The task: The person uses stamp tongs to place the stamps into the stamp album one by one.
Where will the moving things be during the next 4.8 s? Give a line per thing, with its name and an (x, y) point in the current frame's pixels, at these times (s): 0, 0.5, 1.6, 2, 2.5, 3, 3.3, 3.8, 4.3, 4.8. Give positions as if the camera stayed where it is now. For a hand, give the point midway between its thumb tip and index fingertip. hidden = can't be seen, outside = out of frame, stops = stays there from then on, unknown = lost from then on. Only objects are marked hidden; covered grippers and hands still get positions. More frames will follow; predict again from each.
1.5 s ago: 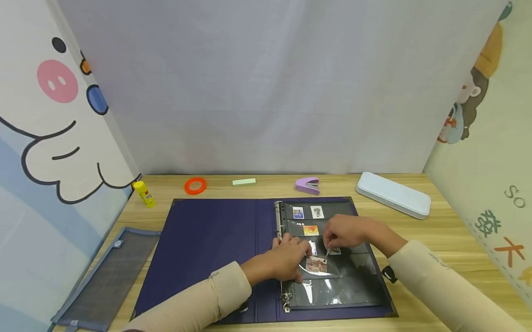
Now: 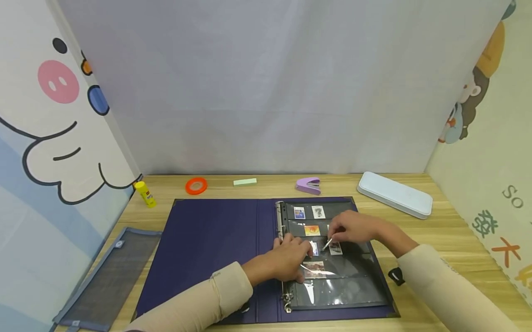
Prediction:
metal stamp tongs: (329, 242) (401, 246) (441, 264) (427, 249) (389, 230) (353, 233) (350, 238) (368, 238) (369, 245) (357, 247)
blue and green stamp: hidden (432, 273) (429, 279) (413, 263) (377, 244) (343, 248) (343, 255) (354, 251) (356, 259) (349, 265)
right hand: (325, 236) (392, 240) (430, 257) (418, 242) (384, 226) (348, 227) (346, 231) (362, 231) (363, 237) (352, 239)

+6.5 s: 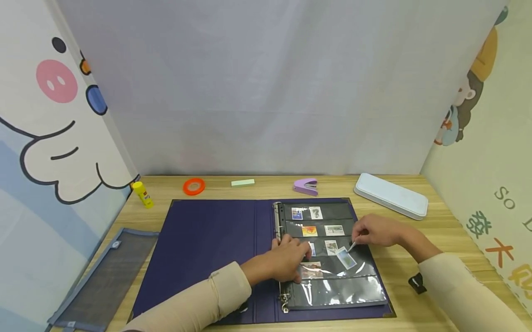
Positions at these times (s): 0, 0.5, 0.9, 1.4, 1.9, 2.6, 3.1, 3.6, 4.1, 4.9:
metal stamp tongs: (352, 245) (347, 251) (342, 256) (344, 249) (405, 238) (463, 273) (460, 271) (457, 268) (453, 266) (363, 251)
blue and green stamp: (346, 258) (345, 266) (342, 270) stops
long red and yellow stamp: (456, 285) (456, 285) (456, 285) (456, 285) (456, 285) (456, 285) (456, 285) (446, 277) (438, 270) (353, 260)
left hand: (299, 265) (299, 265) (299, 265) (300, 264) (304, 259) (302, 287) stops
right hand: (346, 238) (340, 242) (337, 247) (340, 240) (398, 233) (455, 265) unknown

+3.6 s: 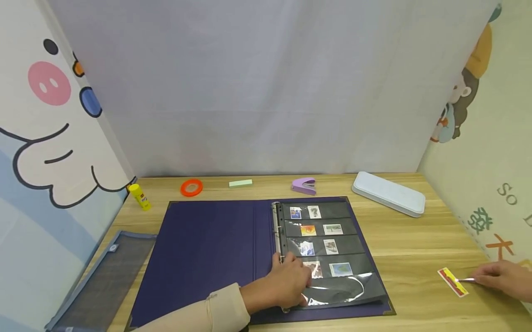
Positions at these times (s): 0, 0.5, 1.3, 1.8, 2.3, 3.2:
metal stamp tongs: (455, 265) (452, 263) (362, 249) (337, 266) (337, 280) (374, 226)
long red and yellow stamp: (445, 274) (436, 267) (352, 259) (332, 280) (333, 296) (332, 296)

